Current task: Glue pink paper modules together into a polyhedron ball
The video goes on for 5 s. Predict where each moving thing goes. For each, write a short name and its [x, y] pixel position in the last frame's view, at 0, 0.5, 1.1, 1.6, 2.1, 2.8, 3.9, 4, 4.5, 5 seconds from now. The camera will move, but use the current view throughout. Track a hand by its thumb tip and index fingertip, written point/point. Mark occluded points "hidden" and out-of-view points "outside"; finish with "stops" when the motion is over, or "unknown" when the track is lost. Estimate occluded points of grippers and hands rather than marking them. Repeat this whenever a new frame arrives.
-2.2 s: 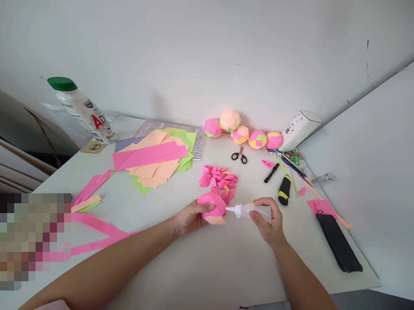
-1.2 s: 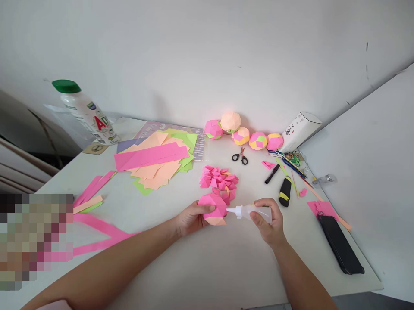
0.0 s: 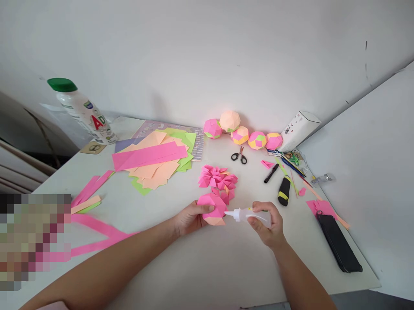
small clear glue bottle: [251, 217] [250, 218] [251, 216] [251, 215] [251, 218] [251, 219] [256, 193] stops
folded pink paper module: hidden hidden hidden hidden hidden hidden hidden hidden [232, 199] [228, 210]
right hand: [250, 217]/[254, 213] [249, 219]/[254, 214] [249, 218]/[254, 213] [250, 217]/[254, 213] [249, 220]/[253, 215] [251, 218]/[255, 212] [237, 211]/[231, 202] [228, 212]/[222, 201] [236, 205]/[236, 203] [230, 212]/[230, 206]

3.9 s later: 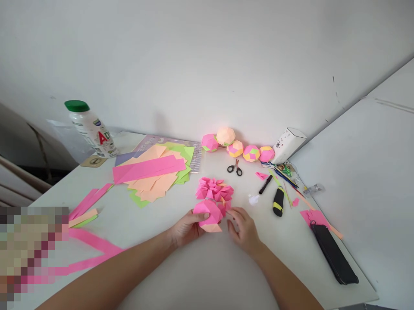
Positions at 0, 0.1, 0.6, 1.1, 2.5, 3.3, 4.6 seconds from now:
folded pink paper module: hidden hidden [228, 210] [224, 220] [226, 225] [227, 223] [223, 216]
left hand: [210, 214]/[217, 209] [210, 214]/[217, 208] [210, 214]/[215, 209] [209, 212]/[217, 211] [211, 220]/[218, 218] [211, 219]/[220, 217] [210, 216]/[219, 211]
right hand: [233, 221]/[227, 213] [225, 223]/[219, 212] [232, 215]/[232, 214] [227, 223]/[227, 217] [223, 228]/[228, 225] [225, 225]/[230, 221] [257, 207]/[256, 215]

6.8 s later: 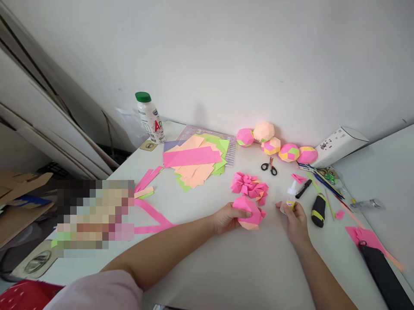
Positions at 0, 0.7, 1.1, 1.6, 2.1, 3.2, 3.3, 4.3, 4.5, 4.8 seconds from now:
small clear glue bottle: [290, 198] [290, 218] [286, 221] stops
right hand: [284, 203]/[284, 202] [295, 220]/[296, 216] [286, 221]/[289, 218] stops

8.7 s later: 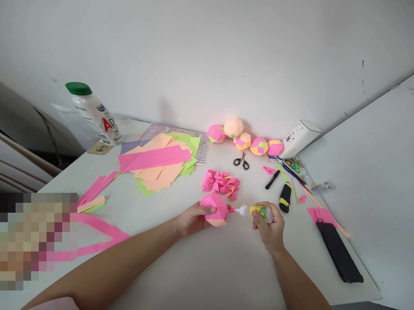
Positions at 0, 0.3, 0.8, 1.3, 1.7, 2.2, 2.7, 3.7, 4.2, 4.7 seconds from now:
partly assembled pink and peach paper ball: [215, 209] [214, 210] [214, 209] [215, 209] [214, 209] [214, 210] [213, 210] [213, 215] [215, 219] [215, 215]
small clear glue bottle: [253, 212] [252, 212] [254, 212] [255, 211] [257, 210] [251, 212] [260, 200] [258, 203] stops
folded pink paper module: [231, 209] [230, 209] [230, 209] [230, 209] [231, 209] [230, 209] [230, 211] [228, 225] [231, 230] [234, 221]
left hand: [217, 209]/[227, 204] [217, 209]/[228, 204] [217, 209]/[226, 203] [217, 209]/[227, 203] [216, 209]/[226, 202] [217, 209]/[227, 203] [215, 208]/[225, 201] [209, 213]/[221, 213] [213, 218]/[223, 217] [214, 215]/[224, 213]
right hand: [253, 210]/[256, 209] [252, 211]/[255, 210] [253, 210]/[256, 209] [257, 208]/[258, 209] [259, 206]/[260, 208] [251, 210]/[253, 209] [259, 200]/[266, 200] [261, 210]/[267, 203] [230, 217]/[228, 232] [235, 220]/[237, 226]

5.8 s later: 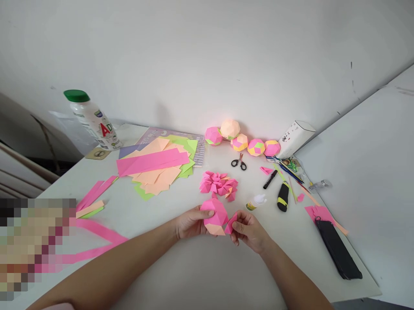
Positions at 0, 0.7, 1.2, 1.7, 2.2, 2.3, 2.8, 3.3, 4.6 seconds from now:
partly assembled pink and peach paper ball: [215, 217] [215, 217] [215, 217] [215, 217] [216, 219] [216, 219] [217, 220] [216, 220] [226, 213]
left hand: [215, 213]/[222, 213] [216, 213]/[224, 215] [215, 214]/[223, 214] [215, 215]/[223, 214] [217, 216]/[224, 216] [218, 216]/[224, 216] [218, 216]/[225, 216] [219, 218]/[225, 216] [224, 221]/[228, 222]
right hand: [233, 222]/[234, 225] [229, 226]/[232, 225] [231, 223]/[237, 226] [230, 225]/[238, 226] [230, 225]/[238, 227] [229, 225]/[237, 227] [229, 225]/[235, 227] [228, 223]/[231, 226] [228, 227]/[225, 217]

